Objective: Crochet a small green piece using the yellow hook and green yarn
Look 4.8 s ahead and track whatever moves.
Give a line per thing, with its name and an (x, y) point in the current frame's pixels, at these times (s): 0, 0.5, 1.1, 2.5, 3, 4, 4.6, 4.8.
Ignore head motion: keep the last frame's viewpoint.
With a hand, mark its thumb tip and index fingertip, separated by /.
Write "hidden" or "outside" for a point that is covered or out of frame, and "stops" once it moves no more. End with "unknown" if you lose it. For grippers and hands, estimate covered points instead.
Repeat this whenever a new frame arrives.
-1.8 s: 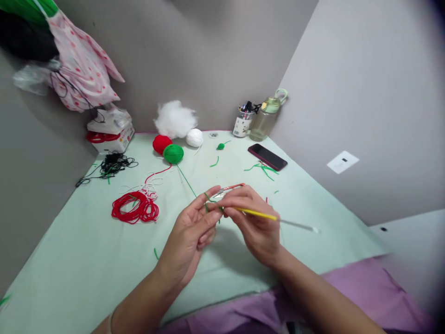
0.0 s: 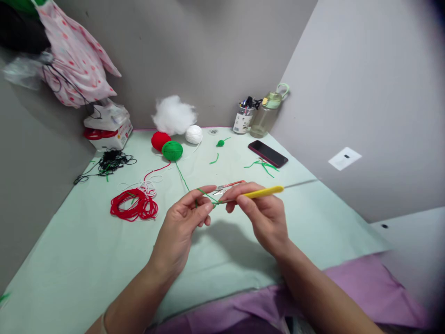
left hand: (215, 200)/(216, 189) (218, 202)/(215, 186) (214, 200)/(213, 189) (218, 207)/(198, 173) (219, 207)/(197, 171) (220, 205)/(217, 201) (218, 202)/(214, 204) (219, 203)/(215, 205)

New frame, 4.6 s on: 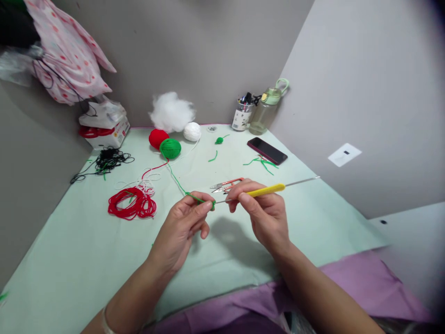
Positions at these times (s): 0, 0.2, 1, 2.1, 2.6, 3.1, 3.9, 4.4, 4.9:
yellow-handled crochet hook: (266, 191) (265, 191) (257, 204) (262, 202) (269, 207) (274, 217) (266, 201) (276, 213) (281, 205)
small green crochet piece: (213, 205) (213, 205) (217, 208) (219, 216) (220, 206) (218, 203) (224, 211) (218, 209) (216, 205)
left hand: (216, 200)/(213, 202) (217, 201)/(214, 203) (225, 208)/(212, 202) (168, 173)/(201, 218) (221, 205)/(224, 192) (224, 204)/(224, 187) (229, 211)/(222, 186) (219, 204)/(214, 187) (221, 205)/(220, 190)
right hand: (240, 194)/(231, 202) (239, 194)/(230, 202) (228, 204)/(218, 206) (237, 206)/(226, 208) (236, 205)/(226, 205) (237, 208)/(226, 204) (242, 202)/(231, 205) (242, 211)/(226, 210) (244, 207)/(231, 206)

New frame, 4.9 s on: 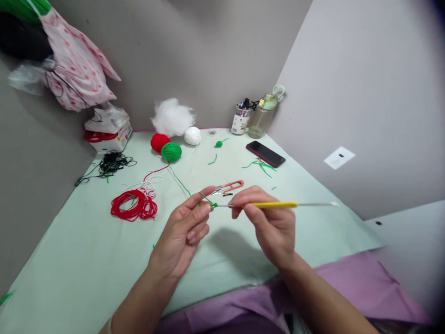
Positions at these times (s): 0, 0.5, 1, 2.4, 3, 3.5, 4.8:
yellow-handled crochet hook: (274, 205) (246, 242) (265, 197) (271, 198) (247, 260) (268, 218) (266, 240)
right hand: (240, 207)/(228, 206) (228, 215)/(216, 210) (239, 202)/(229, 204) (244, 202)/(232, 205) (226, 225)/(209, 223) (236, 212)/(226, 211) (233, 223)/(219, 220)

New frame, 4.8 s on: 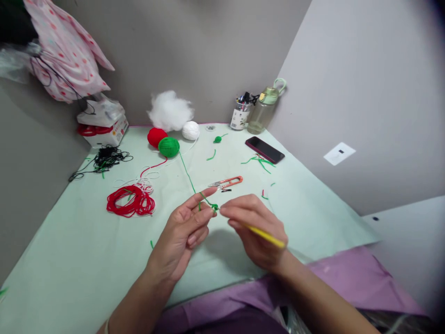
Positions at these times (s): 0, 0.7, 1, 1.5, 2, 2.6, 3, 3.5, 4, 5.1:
yellow-handled crochet hook: (266, 236) (240, 246) (260, 203) (260, 208) (258, 215) (268, 195) (260, 200) (258, 191) (269, 228) (261, 200)
left hand: (220, 206)/(219, 190) (223, 208)/(220, 191) (223, 210)/(222, 192) (220, 204)/(216, 190) (220, 205)/(212, 184) (215, 207)/(214, 195) (218, 206)/(220, 194) stops
right hand: (232, 219)/(218, 215) (222, 218)/(208, 211) (232, 203)/(221, 203) (230, 207)/(220, 209) (227, 211)/(215, 209) (247, 199)/(237, 201) (234, 203)/(225, 203) (240, 198)/(230, 204) (232, 215)/(219, 214) (237, 201)/(228, 202)

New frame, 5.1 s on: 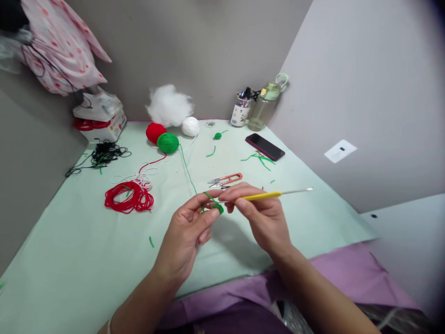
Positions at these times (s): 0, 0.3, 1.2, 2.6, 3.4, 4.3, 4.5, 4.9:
yellow-handled crochet hook: (261, 197) (261, 190) (254, 198) (247, 197) (254, 200) (256, 189) (265, 209) (268, 200)
left hand: (221, 208)/(220, 192) (219, 204)/(219, 193) (222, 206)/(219, 194) (218, 206)/(216, 192) (216, 204)/(212, 189) (213, 203)/(205, 180) (214, 204)/(201, 178) (214, 203)/(210, 183)
right hand: (237, 198)/(228, 199) (240, 195)/(230, 197) (223, 206)/(223, 203) (223, 205)/(228, 204) (227, 201)/(223, 199) (238, 194)/(229, 201) (232, 207)/(219, 210) (238, 203)/(225, 204)

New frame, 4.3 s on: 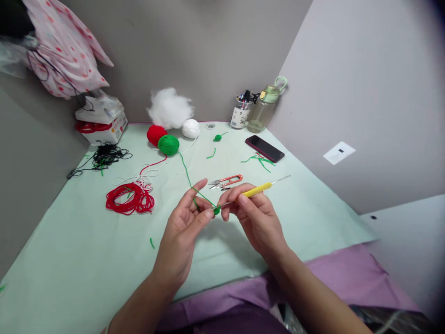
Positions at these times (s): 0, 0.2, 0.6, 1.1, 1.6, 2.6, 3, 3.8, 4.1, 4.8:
yellow-handled crochet hook: (256, 190) (265, 210) (268, 201) (270, 198) (259, 205) (254, 200) (252, 192) (260, 234) (257, 193) (275, 215)
left hand: (213, 204)/(205, 181) (215, 205)/(202, 180) (214, 205)/(210, 184) (212, 206)/(213, 189) (213, 205)/(215, 189) (220, 208)/(219, 194) (219, 209)/(214, 191) (219, 208)/(216, 194) (216, 209)/(213, 195) (214, 207)/(214, 190)
right hand: (238, 195)/(229, 203) (233, 208)/(220, 211) (238, 204)/(225, 205) (241, 202)/(232, 202) (231, 206)/(221, 206) (234, 203)/(225, 204) (238, 195)/(230, 197) (226, 216)/(215, 215) (238, 198)/(228, 202) (234, 214)/(223, 210)

